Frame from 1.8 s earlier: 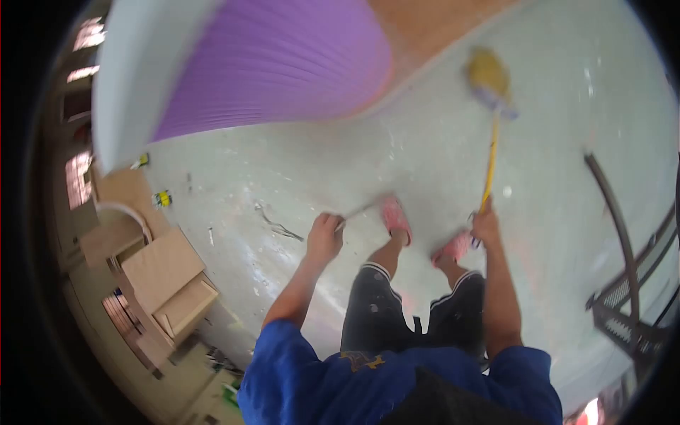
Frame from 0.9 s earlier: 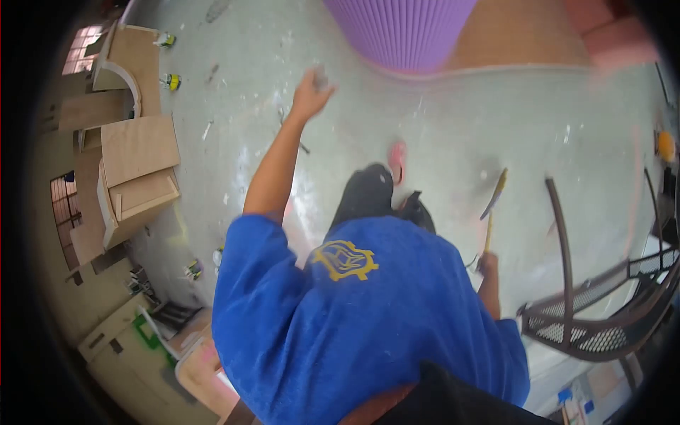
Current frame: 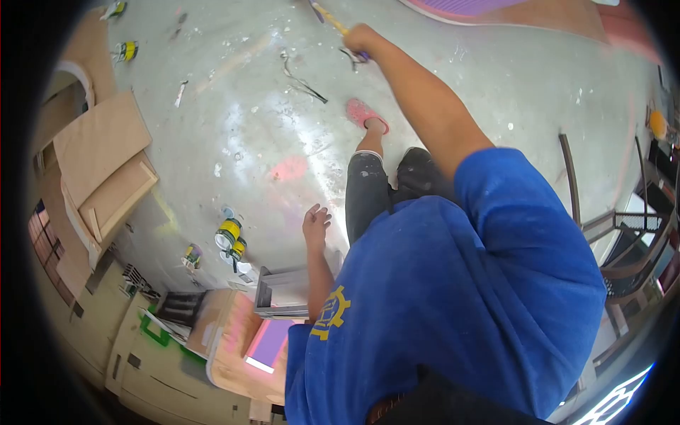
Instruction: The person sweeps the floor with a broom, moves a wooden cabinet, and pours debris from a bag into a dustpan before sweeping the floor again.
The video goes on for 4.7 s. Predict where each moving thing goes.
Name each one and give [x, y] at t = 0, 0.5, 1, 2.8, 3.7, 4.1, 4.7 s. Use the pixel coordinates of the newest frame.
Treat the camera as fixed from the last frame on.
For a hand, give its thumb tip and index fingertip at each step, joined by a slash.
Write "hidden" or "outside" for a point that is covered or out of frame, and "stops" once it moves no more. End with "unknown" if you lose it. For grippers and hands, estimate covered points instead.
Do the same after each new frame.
yellow-handled broom: [327, 17] [493, 186] [331, 78] [353, 201] [390, 136] [389, 76] [359, 236]
left hand: [324, 211]/[319, 207] [356, 236]/[354, 229] [327, 222]/[328, 217] [451, 210]/[449, 213] [526, 173]/[526, 174] [524, 168]/[517, 171] [455, 231]/[447, 232]
right hand: [350, 43]/[351, 47] [495, 229]/[495, 227] [333, 92]/[333, 92] [385, 161]/[383, 166] [434, 82]/[431, 84] [423, 34]/[424, 35] [386, 205]/[378, 208]

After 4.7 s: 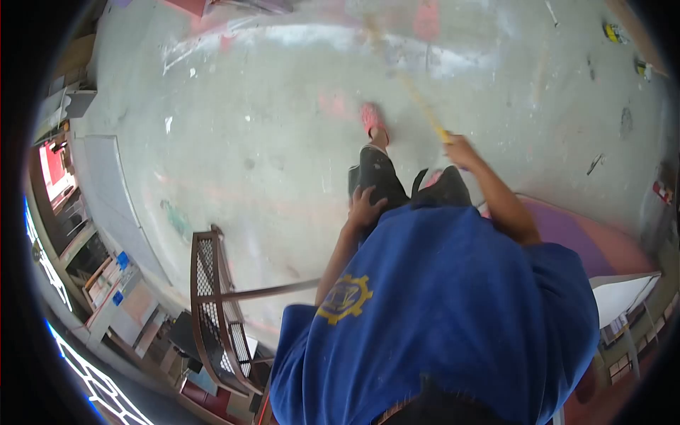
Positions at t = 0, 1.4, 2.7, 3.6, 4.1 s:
yellow-handled broom: [407, 85] [505, 34] outside outside outside
left hand: [384, 203]/[372, 188] [417, 93]/[401, 87] [288, 18]/[285, 31] outside outside
right hand: [445, 143]/[439, 130] [526, 77]/[521, 73] outside outside outside

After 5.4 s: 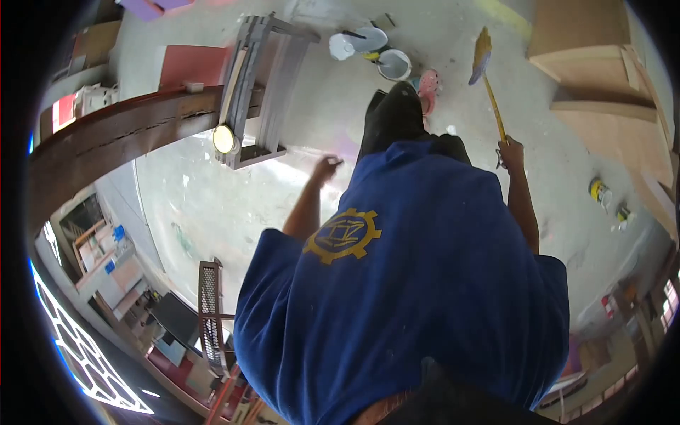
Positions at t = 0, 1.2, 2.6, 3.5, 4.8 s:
yellow-handled broom: [488, 87] [478, 92] [428, 75] outside outside
left hand: [343, 161]/[338, 158] [333, 182]/[330, 176] [282, 181]/[284, 177] [303, 186]/[302, 187] [267, 98]/[268, 100]
right hand: [501, 143]/[504, 135] [490, 140]/[490, 139] [448, 120]/[453, 118] outside outside

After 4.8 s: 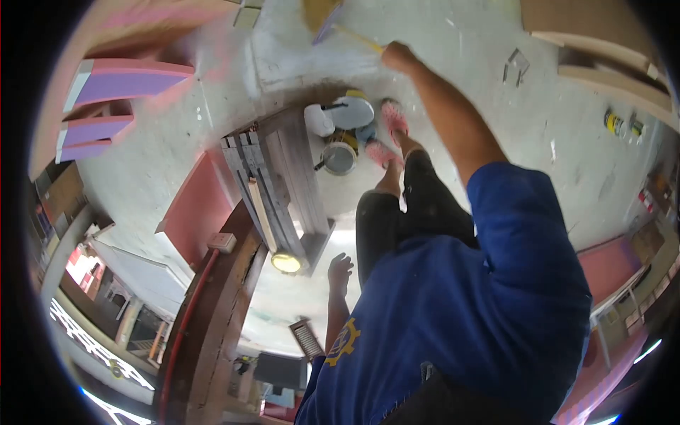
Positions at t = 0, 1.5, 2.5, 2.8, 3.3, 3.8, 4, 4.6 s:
yellow-handled broom: [346, 31] [569, 181] [591, 153] [604, 145] [576, 126] [601, 190] [559, 202] [581, 201]
left hand: [349, 258]/[346, 253] [419, 249]/[410, 242] [477, 173]/[469, 167] [510, 145]/[500, 141] [531, 146]/[520, 138] [576, 151]/[569, 143] [592, 137]/[584, 127] [632, 110]/[627, 101]
right hand: [390, 57]/[387, 55] [553, 222]/[552, 222] [589, 181]/[588, 186] [598, 189]/[594, 185] [573, 161]/[573, 166] [583, 218]/[579, 220] [533, 250]/[528, 250] [583, 190]/[583, 192]

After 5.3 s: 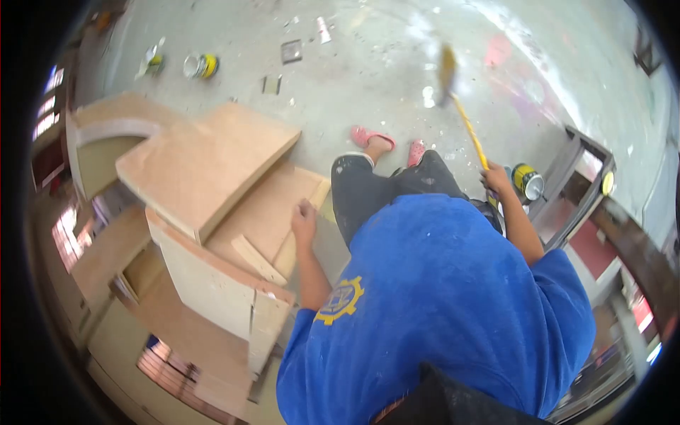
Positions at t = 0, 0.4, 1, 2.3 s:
yellow-handled broom: [459, 106] [387, 88] [209, 21] [251, 56]
left hand: [311, 207]/[305, 201] [178, 227]/[161, 232] [158, 205]/[143, 216] [162, 203]/[153, 213]
right hand: [483, 172]/[481, 162] [389, 94]/[389, 93] [219, 29]/[217, 31] [266, 23]/[269, 26]

